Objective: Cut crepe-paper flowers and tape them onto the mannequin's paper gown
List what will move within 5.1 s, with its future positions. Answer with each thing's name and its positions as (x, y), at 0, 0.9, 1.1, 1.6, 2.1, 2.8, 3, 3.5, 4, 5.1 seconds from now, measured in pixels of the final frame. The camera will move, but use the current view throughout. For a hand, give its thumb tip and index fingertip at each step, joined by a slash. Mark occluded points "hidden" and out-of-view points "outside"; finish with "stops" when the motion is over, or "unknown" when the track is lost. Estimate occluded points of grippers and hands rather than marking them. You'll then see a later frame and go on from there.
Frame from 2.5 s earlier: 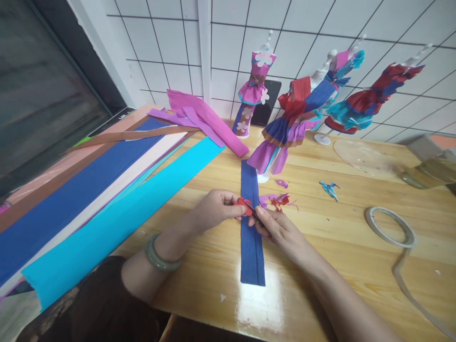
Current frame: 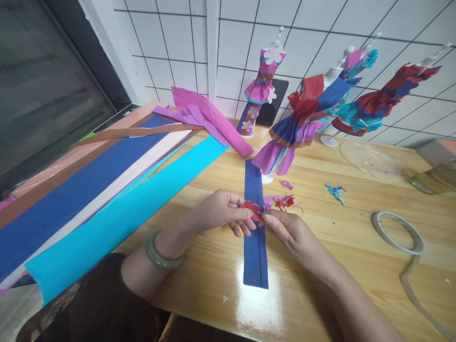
yellow-handled thread snips: (261, 216) (261, 216) (261, 216) (262, 216) (262, 215) (263, 215) (266, 213) (274, 209) (282, 204) (277, 204)
right hand: (264, 217)/(265, 233) (263, 217)/(260, 231) (263, 218)/(263, 231) (264, 218)/(261, 230) (265, 216)/(263, 233) (263, 218)/(264, 235) (263, 218)/(264, 235) (263, 219)/(262, 234) (267, 209)/(263, 197) (264, 209)/(257, 197)

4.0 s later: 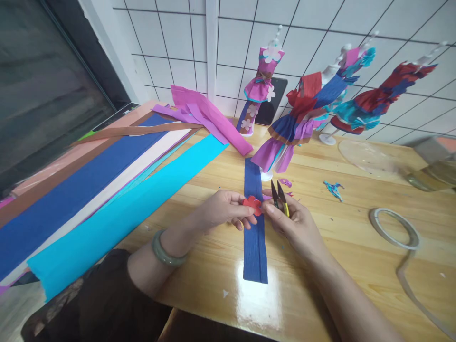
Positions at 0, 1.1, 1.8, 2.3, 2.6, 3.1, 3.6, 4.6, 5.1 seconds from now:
yellow-handled thread snips: (281, 200) (276, 201) (270, 207) (275, 203) (270, 208) (275, 205) (273, 207) (270, 207) (266, 209)
left hand: (260, 213)/(255, 216) (256, 204)/(251, 213) (259, 210)/(256, 215) (255, 198)/(255, 208) (259, 207)/(255, 216) (257, 209)/(253, 212) (257, 214)/(254, 218) (259, 209)/(259, 213) (254, 200)/(254, 205)
right hand: (266, 205)/(262, 194) (264, 205)/(257, 194) (253, 216)/(254, 195) (260, 212)/(259, 193) (258, 217)/(258, 196) (262, 211)/(260, 192) (261, 213)/(260, 193) (260, 211)/(259, 218) (270, 202)/(261, 220)

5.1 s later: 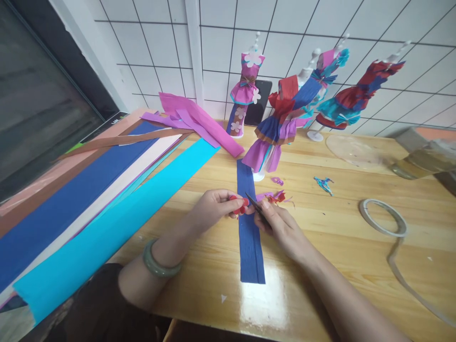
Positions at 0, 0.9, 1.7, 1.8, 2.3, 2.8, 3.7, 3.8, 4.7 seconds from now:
red crepe-paper flower: (241, 205) (241, 208) (241, 209) (242, 209) (243, 209) (241, 212) (245, 207) (245, 206) (250, 214)
yellow-handled thread snips: (258, 209) (255, 211) (255, 211) (255, 211) (254, 210) (262, 204) (264, 200) (261, 205) (268, 203)
left hand: (245, 202)/(246, 206) (247, 206)/(249, 210) (246, 207)/(246, 212) (246, 206)/(246, 212) (248, 207)/(248, 211) (248, 210)/(248, 218) (245, 200)/(245, 211) (244, 200)/(245, 210) (247, 206)/(248, 195)
right hand: (261, 202)/(254, 221) (258, 204)/(250, 223) (256, 205)/(251, 224) (256, 205)/(251, 224) (256, 204)/(251, 223) (251, 209)/(251, 216) (257, 202)/(260, 216) (264, 198)/(266, 222) (254, 207)/(253, 212)

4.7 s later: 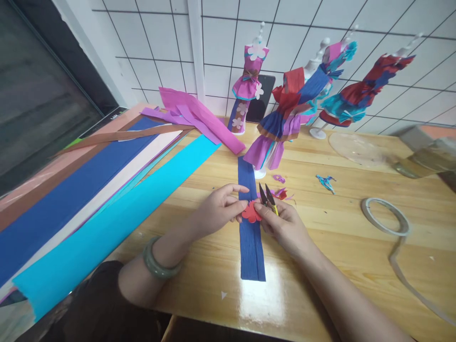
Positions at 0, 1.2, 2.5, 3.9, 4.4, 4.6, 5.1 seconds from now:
red crepe-paper flower: (251, 212) (246, 208) (246, 201) stops
yellow-handled thread snips: (269, 200) (271, 201) (256, 209) stops
left hand: (249, 203)/(250, 193) (251, 209)/(248, 215) (251, 200)/(250, 205) (250, 199)/(253, 202) stops
right hand: (256, 205)/(254, 210) (256, 205)/(255, 210) (261, 199)/(254, 228) (260, 198)/(257, 226) (260, 199)/(258, 225) stops

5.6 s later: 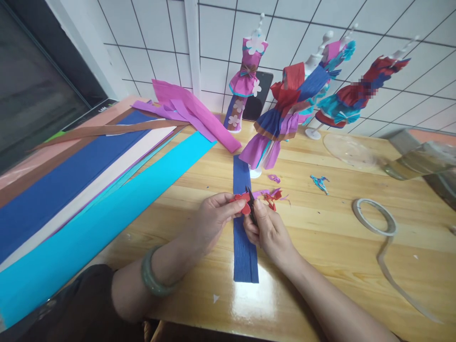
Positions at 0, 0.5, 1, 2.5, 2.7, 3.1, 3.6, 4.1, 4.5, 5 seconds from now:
yellow-handled thread snips: (252, 206) (252, 207) (252, 208) (268, 199) (266, 199) (262, 199) (260, 197) (254, 214) (253, 218) (252, 220)
left hand: (246, 201)/(247, 205) (245, 203)/(246, 209) (245, 205)/(246, 213) (241, 195)/(246, 204) (245, 200)/(250, 207) (246, 210)/(244, 215) (248, 212)/(243, 220) (242, 202)/(240, 206) (243, 211)/(241, 215) (241, 213)/(240, 215)
right hand: (257, 202)/(256, 229) (257, 202)/(258, 229) (257, 203)/(255, 229) (252, 203)/(255, 207) (251, 203)/(253, 207) (252, 202)/(255, 214) (254, 200)/(262, 219) (258, 202)/(245, 224) (256, 206)/(248, 230) (252, 210)/(246, 233)

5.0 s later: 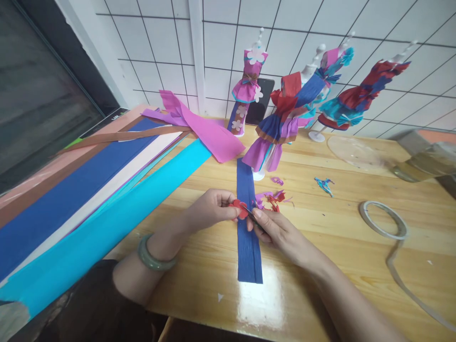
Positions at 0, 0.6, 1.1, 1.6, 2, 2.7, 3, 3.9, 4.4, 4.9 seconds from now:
red crepe-paper flower: (239, 209) (240, 209) (240, 209) (241, 209) (244, 209) (247, 209) (247, 207) (243, 199) (247, 203) (246, 211)
yellow-handled thread snips: (254, 219) (253, 220) (257, 203) (277, 197) (267, 206) (271, 208) (276, 203) (335, 214) stops
left hand: (244, 213)/(243, 215) (242, 213)/(242, 215) (242, 211)/(240, 215) (243, 212)/(240, 216) (249, 211)/(245, 216) (248, 208)/(246, 217) (249, 209)/(243, 215) (245, 203)/(244, 206) (247, 204)/(244, 212) (250, 213)/(246, 214)
right hand: (255, 210)/(249, 233) (254, 213)/(249, 233) (259, 203)/(255, 220) (262, 200)/(262, 210) (253, 208)/(249, 211) (253, 208)/(254, 214) (263, 200)/(259, 205) (271, 194)/(264, 199) (246, 209)/(243, 221) (247, 219)/(248, 229)

